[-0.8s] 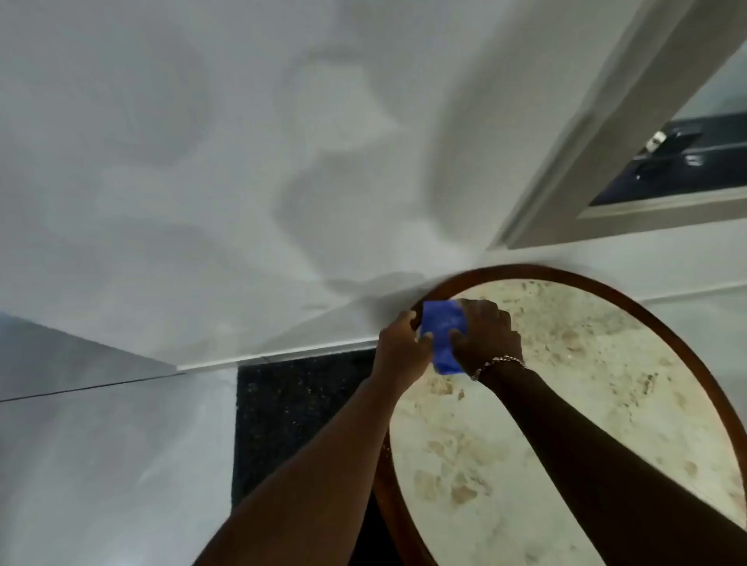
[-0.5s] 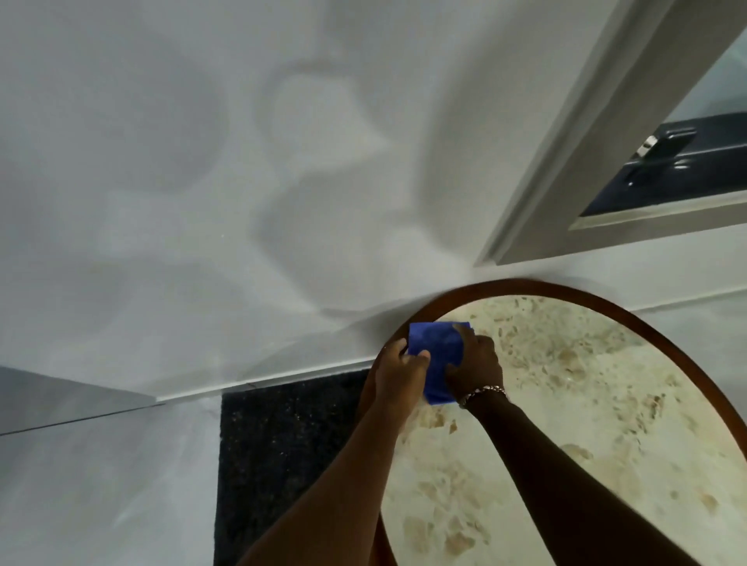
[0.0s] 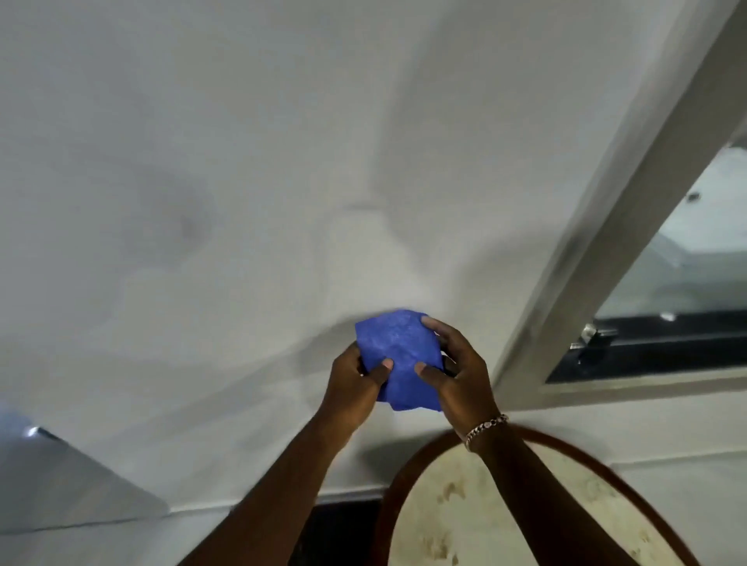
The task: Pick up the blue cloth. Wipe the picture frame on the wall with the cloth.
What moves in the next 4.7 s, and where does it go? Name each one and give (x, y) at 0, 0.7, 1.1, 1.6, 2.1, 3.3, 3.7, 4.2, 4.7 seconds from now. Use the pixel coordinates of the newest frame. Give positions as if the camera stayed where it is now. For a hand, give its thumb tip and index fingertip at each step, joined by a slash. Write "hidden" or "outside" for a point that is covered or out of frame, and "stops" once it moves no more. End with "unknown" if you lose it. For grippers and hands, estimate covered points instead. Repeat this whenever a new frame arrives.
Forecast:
blue cloth: (400, 359) outside outside outside outside outside outside outside outside
right hand: (420, 368)/(422, 324) outside outside outside outside outside outside outside outside

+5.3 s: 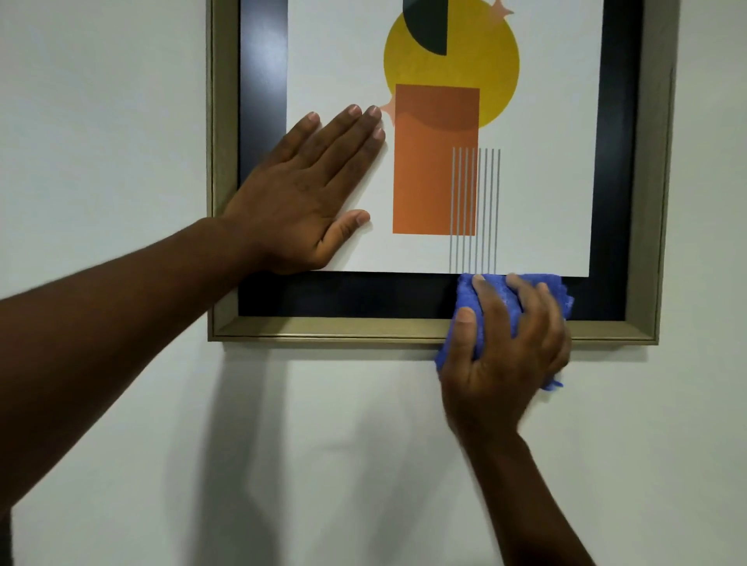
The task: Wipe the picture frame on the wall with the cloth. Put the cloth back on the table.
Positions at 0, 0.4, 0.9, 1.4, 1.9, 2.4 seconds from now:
blue cloth: (507, 327) (338, 324) (548, 332) (586, 345) outside outside
left hand: (366, 209)/(375, 124) (357, 198)/(376, 121) (436, 253)/(411, 168) (554, 368)/(538, 338) outside outside
right hand: (464, 307)/(477, 281) (283, 315)/(293, 290) (503, 333)/(504, 300) (582, 373)/(621, 286) outside outside

